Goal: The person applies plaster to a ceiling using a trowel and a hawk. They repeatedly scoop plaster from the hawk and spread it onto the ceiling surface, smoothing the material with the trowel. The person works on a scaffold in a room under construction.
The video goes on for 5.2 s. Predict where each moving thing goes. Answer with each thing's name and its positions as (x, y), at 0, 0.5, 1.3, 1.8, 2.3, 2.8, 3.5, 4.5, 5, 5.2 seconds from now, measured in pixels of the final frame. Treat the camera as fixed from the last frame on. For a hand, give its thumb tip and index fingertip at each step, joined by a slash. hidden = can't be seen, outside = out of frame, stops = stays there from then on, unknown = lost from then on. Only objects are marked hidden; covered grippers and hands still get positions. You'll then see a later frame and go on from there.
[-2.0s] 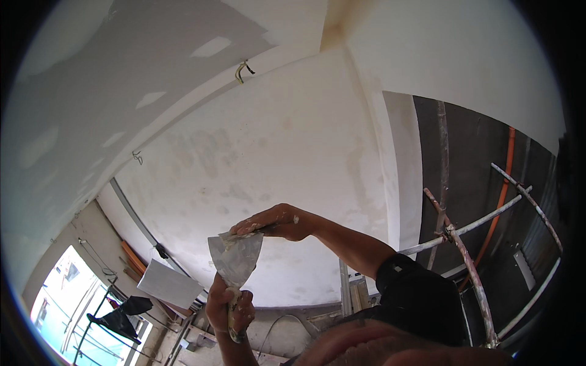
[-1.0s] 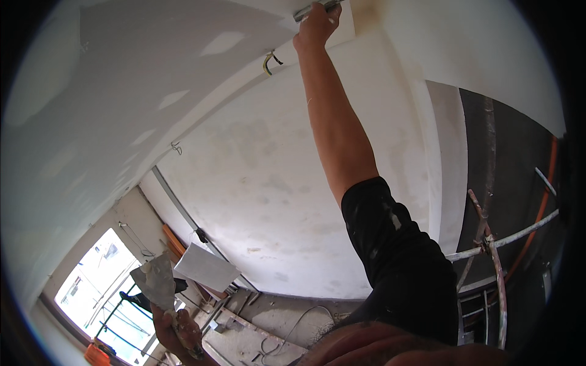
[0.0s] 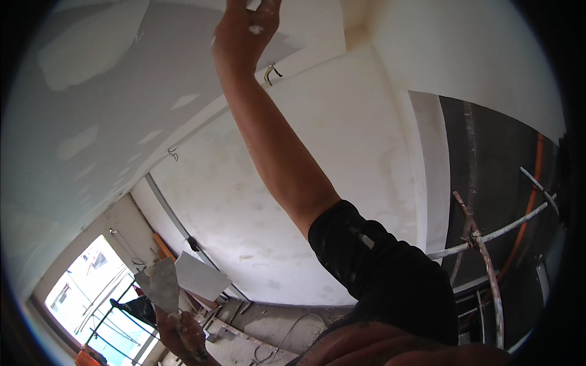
wide putty knife with handle: (166, 298) (256, 271) (276, 247) (277, 245) (281, 242) (283, 240) (288, 237) (292, 237) (295, 232) (296, 231)
flat rectangular plastering blade: (301, 147) (290, 233) hidden hidden (356, 2) (355, 8) (352, 15) (352, 20) stops
left hand: (163, 314)/(163, 295) (240, 291)/(250, 257) (268, 264)/(273, 234) (269, 261)/(276, 234) (273, 257)/(280, 232) (275, 255)/(282, 231) (280, 249)/(282, 226) (285, 248)/(286, 228) (287, 241)/(288, 222) (289, 241)/(289, 222)
right hand: outside (289, 236)/(276, 233) unknown

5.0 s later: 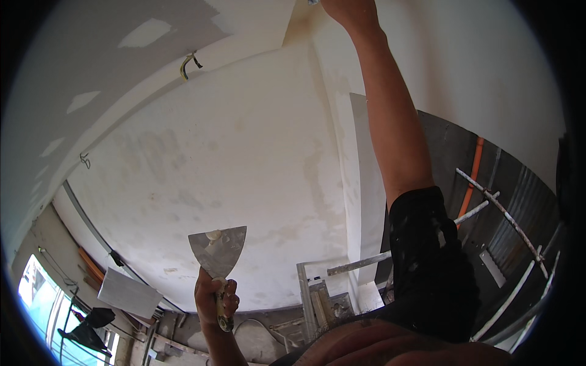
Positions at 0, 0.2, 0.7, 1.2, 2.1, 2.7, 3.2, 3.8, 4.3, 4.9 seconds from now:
wide putty knife with handle: (219, 264) (220, 264) (221, 264) (221, 263) (222, 262) (223, 262) (221, 264) (237, 289) (291, 332) (311, 326)
flat rectangular plastering blade: (313, 2) (312, 4) (309, 7) (307, 8) (304, 11) (304, 12) (306, 18) (317, 224) (357, 274) (376, 302)
left hand: (211, 279)/(208, 252) (213, 279)/(209, 251) (216, 278)/(212, 253) (217, 277)/(212, 251) (218, 281)/(217, 252) (218, 281)/(215, 253) (216, 283)/(212, 254) (231, 305)/(234, 283) (286, 342)/(294, 329) (307, 341)/(312, 333)
right hand: outside outside outside outside outside outside (309, 0)/outside (326, 228)/(325, 222) (358, 278)/(345, 282) (386, 295)/(393, 289)

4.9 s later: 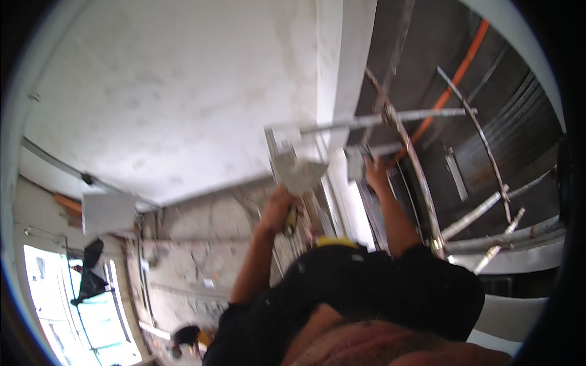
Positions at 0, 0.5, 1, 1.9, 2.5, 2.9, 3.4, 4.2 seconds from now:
wide putty knife with handle: (298, 181) (289, 207) (278, 207) (281, 193) (242, 99) (228, 78) (233, 76) (233, 79)
flat rectangular plastering blade: (356, 164) (351, 171) (341, 146) (364, 86) outside hidden hidden hidden
left hand: (295, 198)/(300, 189) (291, 214)/(297, 213) (283, 216)/(291, 212) (278, 211)/(283, 205) (257, 131)/(244, 109) (246, 106)/(232, 95) (251, 103)/(237, 92) (249, 103)/(238, 95)
right hand: (366, 157)/(372, 153) (358, 176)/(363, 171) (348, 152)/(349, 145) (378, 89)/(361, 81) outside unknown

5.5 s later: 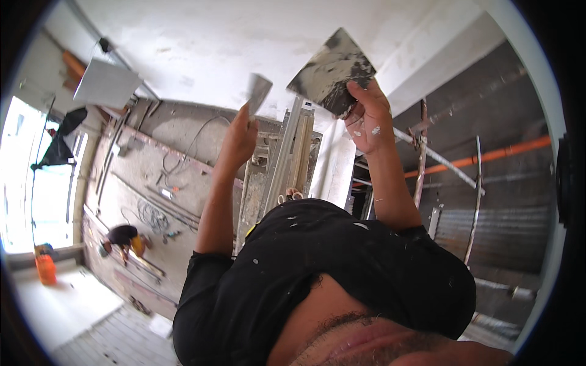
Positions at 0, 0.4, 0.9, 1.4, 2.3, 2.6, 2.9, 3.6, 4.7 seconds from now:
wide putty knife with handle: (255, 101) (255, 165) (218, 221) (182, 195) (159, 82) (150, 31) outside outside outside
flat rectangular plastering blade: (331, 73) (271, 113) (232, 129) (179, 162) (188, 34) (165, 3) outside hidden hidden
left hand: (251, 120)/(251, 105) (254, 189)/(257, 159) (240, 228)/(214, 221) (202, 197)/(181, 191) (172, 86)/(159, 83) (159, 43)/(149, 33) (162, 11)/outside outside (185, 2)/outside
right hand: (354, 86)/(349, 68) (289, 115)/(282, 108) (250, 130)/(231, 127) (201, 153)/(174, 166) (197, 31)/(196, 32) outside/(169, 3) outside unknown

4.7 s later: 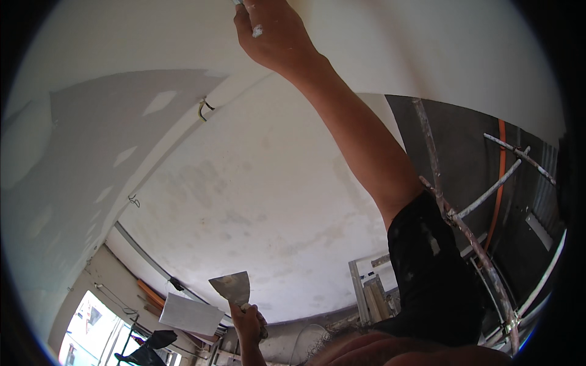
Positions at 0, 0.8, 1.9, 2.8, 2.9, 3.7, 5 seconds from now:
wide putty knife with handle: (236, 295) hidden (219, 327) (208, 347) (208, 347) (210, 308) (181, 338)
flat rectangular plastering blade: (239, 4) (260, 1) (225, 20) (204, 19) (198, 18) (279, 162) (220, 27)
right hand: (242, 9)/outside outside (225, 25)/(241, 4) (194, 14)/outside (188, 13)/outside (294, 173)/(280, 157) (218, 30)/(233, 13)

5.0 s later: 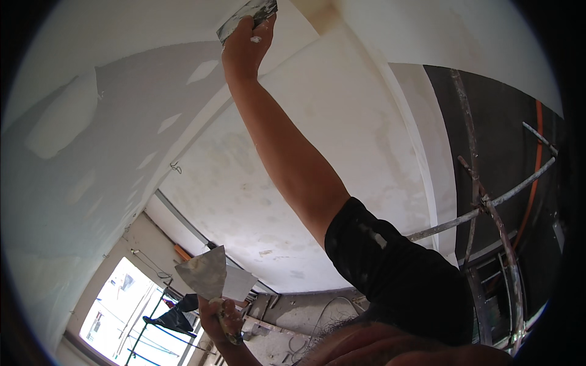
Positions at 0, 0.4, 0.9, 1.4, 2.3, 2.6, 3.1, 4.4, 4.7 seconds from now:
wide putty knife with handle: (208, 282) (208, 282) (222, 278) (252, 259) (262, 258) stops
flat rectangular plastering blade: (245, 16) (232, 5) (283, 10) outside (299, 1) (291, 0) outside hidden outside
left hand: (207, 300)/(207, 282) (214, 304)/(204, 280) (224, 298)/(213, 273) (252, 278)/(245, 252) (261, 277)/(257, 251) (261, 274)/(258, 248) (262, 273)/(260, 248) (261, 273)/(259, 247) (260, 274)/(264, 244)
right hand: (244, 19)/(256, 3) (217, 4)/outside outside outside outside outside outside outside outside

